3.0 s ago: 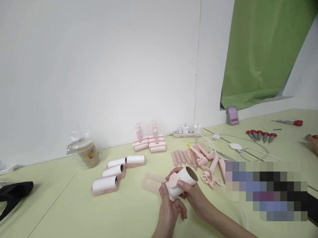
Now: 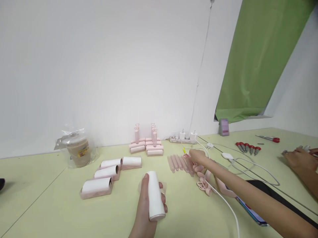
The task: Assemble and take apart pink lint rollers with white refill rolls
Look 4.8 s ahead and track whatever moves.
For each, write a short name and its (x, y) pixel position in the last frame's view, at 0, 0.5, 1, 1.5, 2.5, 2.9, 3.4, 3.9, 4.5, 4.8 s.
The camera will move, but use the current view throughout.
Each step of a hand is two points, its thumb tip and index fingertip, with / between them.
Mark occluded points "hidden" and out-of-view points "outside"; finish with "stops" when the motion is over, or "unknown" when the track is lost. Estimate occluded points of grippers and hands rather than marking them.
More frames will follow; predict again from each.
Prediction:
white refill roll: (155, 196) (151, 194) (161, 202) (173, 215) outside (167, 210) (166, 208) (165, 193) (167, 206) (169, 206)
translucent pink roller cover: (154, 188) (154, 188) (154, 188) (154, 188) (154, 188) (154, 188) (154, 188) (165, 204) (168, 211) (170, 211)
pink roller frame: hidden (183, 164) (167, 191) (184, 223) outside (176, 199) (174, 197) (162, 182) (166, 196) (168, 197)
left hand: (150, 174)/(159, 182) (145, 176)/(149, 179) (158, 181)/(151, 176) (186, 237)/(173, 196) outside/(178, 225) (176, 217)/(172, 190) (180, 219)/(162, 182) (159, 212)/(148, 179) (159, 211)/(156, 187) (160, 211)/(155, 181)

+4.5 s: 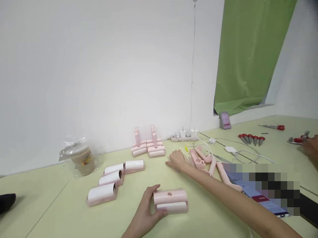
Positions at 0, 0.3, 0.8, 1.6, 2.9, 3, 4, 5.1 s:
white refill roll: (171, 206) (174, 206) (175, 207) (176, 210) (174, 214) (177, 215) (179, 214) hidden
translucent pink roller cover: (172, 210) (173, 210) (173, 210) (174, 209) (185, 218) (184, 217) (176, 217) hidden
pink roller frame: (170, 196) (173, 197) (174, 199) (174, 201) (175, 203) (179, 204) (182, 206) (183, 207)
translucent pink handle tube: (170, 164) (168, 164) (172, 183) (171, 181) (172, 188) (174, 190) (173, 185) hidden
pink heart-shaped handle cap: hidden hidden hidden hidden hidden (207, 171) (171, 175) (173, 175)
left hand: (164, 211)/(160, 188) (165, 212)/(158, 182) (167, 212)/(160, 186) (166, 214)/(158, 185) (183, 188)/(176, 170) (184, 179)/(181, 184) (182, 189)/(181, 195) (172, 173)/(180, 183)

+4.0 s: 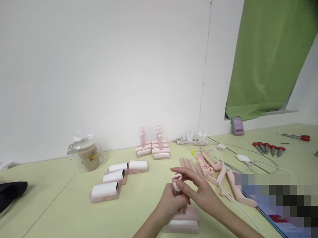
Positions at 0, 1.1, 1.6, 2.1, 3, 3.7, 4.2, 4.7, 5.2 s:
white refill roll: (183, 223) hidden (185, 225) (185, 227) (177, 225) (143, 156) stops
white refill roll: (105, 190) (105, 190) (105, 190) (105, 190) (105, 190) (109, 192) (112, 194) (192, 197) (199, 187)
translucent pink roller cover: (182, 229) hidden hidden (188, 235) hidden (142, 160) hidden hidden hidden
translucent pink roller cover: (105, 198) (105, 198) (105, 198) (105, 198) (105, 198) (107, 201) (109, 204) (189, 198) (163, 194)
pink roller frame: (186, 215) (187, 216) (187, 217) (187, 217) (188, 220) (143, 151) stops
translucent pink handle tube: (177, 192) hidden hidden (177, 199) hidden (142, 142) stops
pink heart-shaped handle cap: (177, 180) (179, 181) (176, 182) (177, 181) (180, 185) (140, 135) stops
left hand: (188, 198)/(186, 203) (178, 179)/(186, 190) (177, 186)/(180, 197) (164, 180)/(180, 205) (180, 199)/(187, 198) unknown
right hand: (177, 182)/(172, 177) (170, 181)/(168, 186) (171, 190)/(170, 188) (171, 187)/(160, 182) (177, 195)/(170, 190) (135, 136)/(134, 134) (145, 160)/(145, 153) (188, 175)/(178, 181) (198, 167)/(194, 175)

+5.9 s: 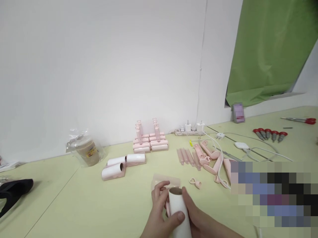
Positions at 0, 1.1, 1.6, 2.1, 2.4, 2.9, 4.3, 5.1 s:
white refill roll: (179, 213) (164, 213) (171, 196) (168, 197) (157, 192) (143, 191) (166, 173) (168, 202)
pink roller frame: (201, 155) (201, 155) (201, 155) (201, 155) (201, 155) (202, 155) (179, 182) (181, 209)
round pink end cap: hidden (178, 199) (178, 213) (174, 215) (162, 208) (147, 204) (174, 189) hidden
left hand: (184, 215)/(178, 190) (167, 199)/(162, 182) (163, 177)/(174, 183) (159, 176)/(171, 180) (153, 171)/(161, 178) (140, 173)/(146, 175) (158, 155)/(164, 158) (186, 218)/(177, 181)
right hand: (180, 183)/(169, 202) (181, 195)/(176, 197) (178, 212)/(171, 208) (177, 208)/(169, 207) (171, 198)/(160, 187) (192, 144)/(193, 140) (172, 151)/(166, 152) (186, 197)/(184, 192)

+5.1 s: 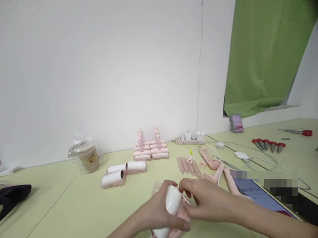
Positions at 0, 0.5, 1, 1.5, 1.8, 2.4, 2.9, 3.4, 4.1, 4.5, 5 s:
white refill roll: (169, 208) outside (164, 209) (170, 184) (167, 200) (169, 201) (169, 202) (169, 202) (169, 204) (168, 214) (173, 221)
translucent pink roller cover: (157, 188) (157, 188) (163, 197) (167, 202) (167, 205) (166, 205) (166, 207) (167, 206) (169, 210) (170, 220) (174, 230)
pink roller frame: (181, 217) outside (175, 211) (172, 173) (164, 190) (167, 192) (167, 193) (165, 193) (163, 198) (166, 205) (174, 211)
translucent pink handle tube: (180, 165) (180, 165) (180, 165) (180, 165) (180, 165) (174, 164) (165, 178) (167, 182) (165, 181) (165, 191) (172, 198)
left hand: (187, 226)/(177, 188) outside (182, 205)/(170, 183) (159, 203)/(150, 177) (160, 207)/(153, 183) (159, 209)/(155, 185) (160, 210)/(157, 189) (160, 208)/(154, 181) (161, 214)/(158, 190) (158, 225)/(157, 193) (185, 184)/(178, 190)
right hand: (187, 205)/(185, 200) outside (191, 218)/(182, 201) (177, 179)/(174, 170) (168, 193)/(164, 191) (172, 160)/(173, 159) (167, 186)/(165, 183) (169, 189)/(169, 185) (165, 186)/(169, 187) (188, 179)/(185, 173) (195, 201)/(198, 194)

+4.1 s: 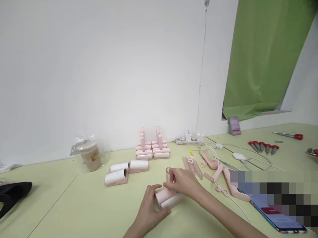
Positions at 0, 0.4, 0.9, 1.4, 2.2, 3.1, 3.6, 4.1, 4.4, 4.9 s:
white refill roll: (171, 201) (170, 210) (177, 214) (178, 215) (178, 216) (177, 217) (168, 171) (164, 160) stops
white refill roll: (116, 176) (116, 176) (116, 176) (116, 176) (116, 176) (116, 176) (117, 175) (117, 177) (159, 177) (188, 185)
translucent pink roller cover: (173, 206) (172, 215) (178, 220) (178, 220) (179, 220) (170, 186) (167, 175) (164, 163) stops
translucent pink roller cover: (117, 182) (117, 182) (117, 182) (117, 182) (117, 182) (117, 182) (118, 182) (117, 183) (154, 183) (165, 170)
pink roller frame: (166, 194) (168, 201) (177, 205) (180, 205) (179, 209) (179, 210) (168, 164) (164, 155) stops
translucent pink handle tube: (169, 178) (168, 188) (178, 193) (174, 192) hidden hidden (167, 154) (162, 146) stops
pink heart-shaped handle cap: (198, 190) (198, 190) (197, 190) (173, 173) (171, 178) (173, 180) (166, 145) (161, 137) stops
left hand: (165, 209)/(162, 187) (163, 220)/(160, 190) (190, 180)/(183, 186) (170, 182)/(181, 189) (174, 177)/(173, 189) (175, 180)/(179, 190) (127, 172)/(106, 170) (125, 180)/(102, 177) (161, 200)/(156, 163) (173, 181)/(168, 148)
right hand: (169, 183)/(173, 184) (191, 177)/(188, 171) (197, 198)/(200, 191) (171, 175)/(170, 179) (168, 180)/(167, 181) (170, 182)/(165, 178) (163, 145)/(164, 145) (162, 144)/(166, 134) (173, 178)/(165, 176) (188, 170)/(179, 172)

